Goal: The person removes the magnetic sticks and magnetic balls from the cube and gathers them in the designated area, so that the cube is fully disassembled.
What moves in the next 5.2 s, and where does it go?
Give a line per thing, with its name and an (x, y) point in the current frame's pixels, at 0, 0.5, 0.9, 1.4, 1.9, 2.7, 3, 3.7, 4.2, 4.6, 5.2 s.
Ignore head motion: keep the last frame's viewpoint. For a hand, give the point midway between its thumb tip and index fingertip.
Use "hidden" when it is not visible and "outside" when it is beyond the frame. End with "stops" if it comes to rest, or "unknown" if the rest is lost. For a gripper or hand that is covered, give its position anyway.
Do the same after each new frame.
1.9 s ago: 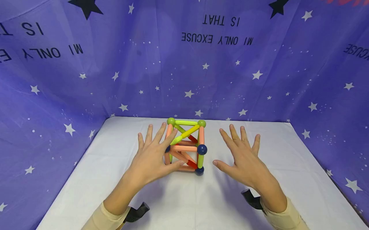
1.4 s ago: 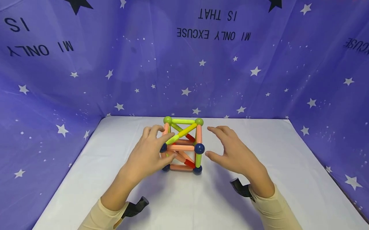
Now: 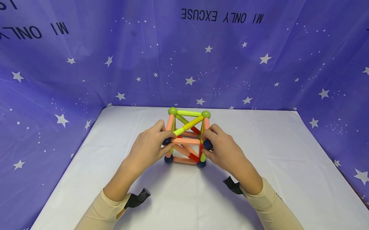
dark blue magnetic ball: (208, 144) (209, 146) (218, 138) (225, 126) (228, 122) (228, 127) (229, 130) (227, 132) stops
right hand: (202, 146) (203, 147) (212, 140) (219, 127) (223, 122) (227, 126) (227, 129) (227, 132) (227, 125) (208, 122) (213, 121)

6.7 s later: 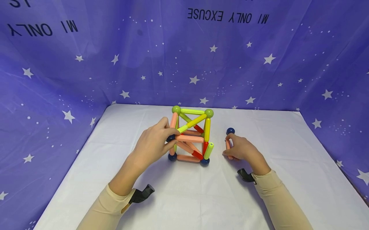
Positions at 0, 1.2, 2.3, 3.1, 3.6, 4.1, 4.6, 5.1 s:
long lime green magnetic stick: (209, 151) (217, 163) (243, 145) (234, 152) (230, 154) stops
long pink magnetic stick: (190, 139) (190, 139) (190, 139) (190, 139) (190, 139) (191, 142) (191, 153) (209, 149)
right hand: (224, 147) (213, 165) (240, 144) (235, 148) (222, 138) (193, 144) (195, 152) (214, 150)

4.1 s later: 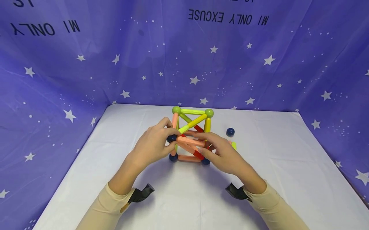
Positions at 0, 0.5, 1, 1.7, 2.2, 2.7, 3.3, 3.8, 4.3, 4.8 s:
long pink magnetic stick: (191, 142) (191, 152) (209, 148) (249, 147) (238, 152) (236, 151) hidden hidden (236, 152) (236, 152)
right hand: (194, 144) (195, 151) (214, 149) (252, 148) (241, 155) (239, 154) (226, 146) (199, 136) (179, 132) (180, 135)

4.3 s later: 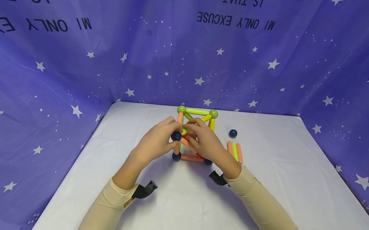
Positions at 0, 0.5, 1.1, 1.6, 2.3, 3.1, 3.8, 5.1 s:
short lime green magnetic stick: (186, 130) (186, 132) (197, 124) (229, 126) (235, 176) stops
long yellow magnetic stick: (204, 119) (204, 119) (204, 119) (204, 119) (204, 119) (204, 119) (208, 124) (247, 136)
right hand: (185, 132) (186, 134) (197, 126) (226, 128) (235, 175) (217, 140) (210, 121) (243, 128)

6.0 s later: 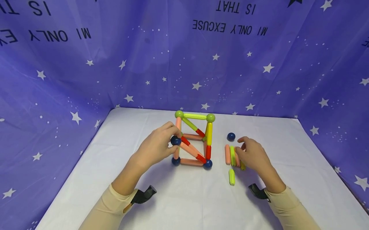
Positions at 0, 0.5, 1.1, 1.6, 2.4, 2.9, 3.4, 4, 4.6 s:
long pink magnetic stick: (189, 149) (188, 149) (195, 146) (231, 141) (249, 160) (249, 159) stops
short red magnetic stick: (201, 158) (201, 158) (201, 158) (201, 158) (201, 158) (201, 158) (200, 158) (208, 164) (243, 181)
right hand: (236, 146) (185, 149) (192, 149) (228, 140) (249, 157) (237, 147) (199, 163) (209, 169) (242, 180)

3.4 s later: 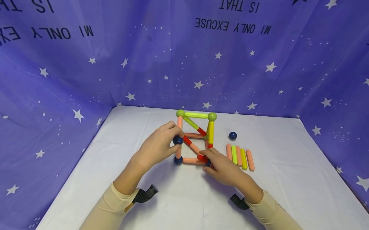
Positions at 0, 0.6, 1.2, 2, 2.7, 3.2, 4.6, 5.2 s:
long pink magnetic stick: (250, 160) (250, 160) (250, 160) (250, 160) (250, 158) (249, 158) hidden (244, 151)
short red magnetic stick: (202, 157) (210, 163) (245, 181) (239, 178) stops
right hand: (200, 162) (210, 168) (244, 179) (236, 176) (249, 157) (245, 157) (219, 149) (211, 129)

